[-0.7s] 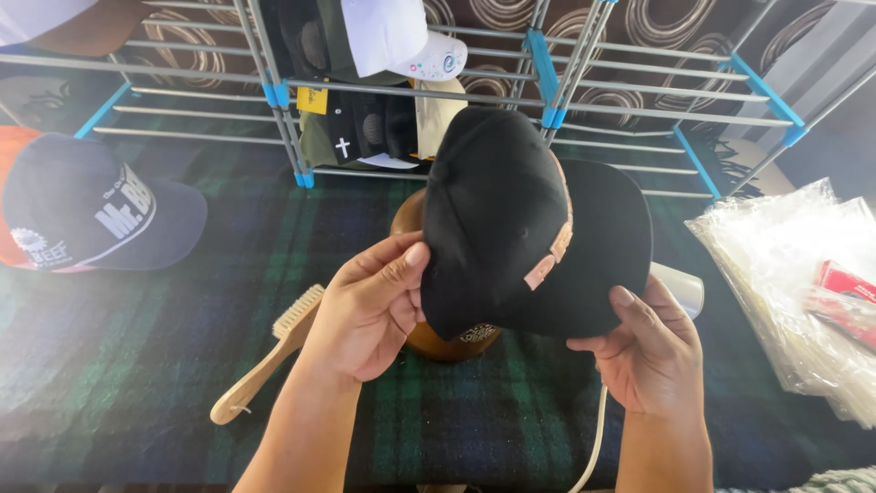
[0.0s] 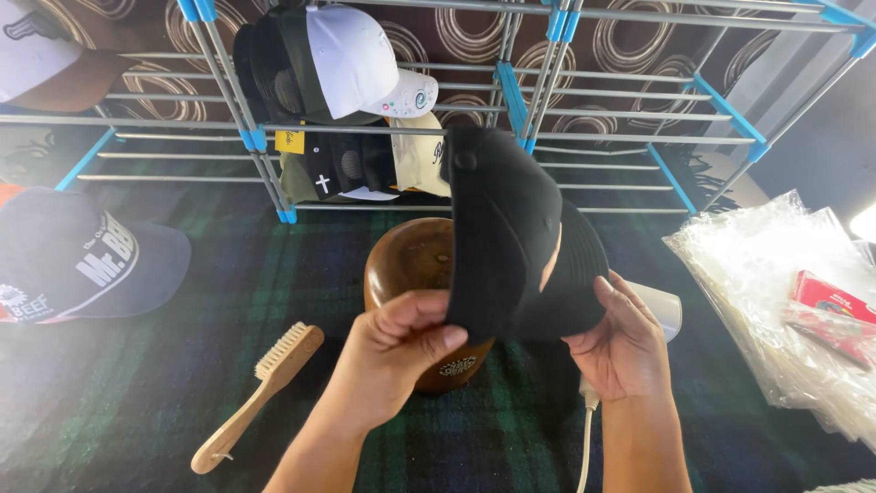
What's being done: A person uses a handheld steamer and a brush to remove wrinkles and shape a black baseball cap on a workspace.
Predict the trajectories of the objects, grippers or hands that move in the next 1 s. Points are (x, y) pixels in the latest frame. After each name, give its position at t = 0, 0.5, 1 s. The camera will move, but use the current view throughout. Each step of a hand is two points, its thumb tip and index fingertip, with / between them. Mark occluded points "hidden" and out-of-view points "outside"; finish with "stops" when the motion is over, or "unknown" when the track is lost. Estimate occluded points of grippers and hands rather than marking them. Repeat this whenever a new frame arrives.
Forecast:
black baseball cap: (517, 240) (539, 299) (512, 218)
left hand: (462, 337)/(470, 302) (454, 243)/(422, 148) (393, 235)/(391, 204)
right hand: (600, 290)/(597, 281) (638, 289)/(600, 269) (557, 266)/(582, 243)

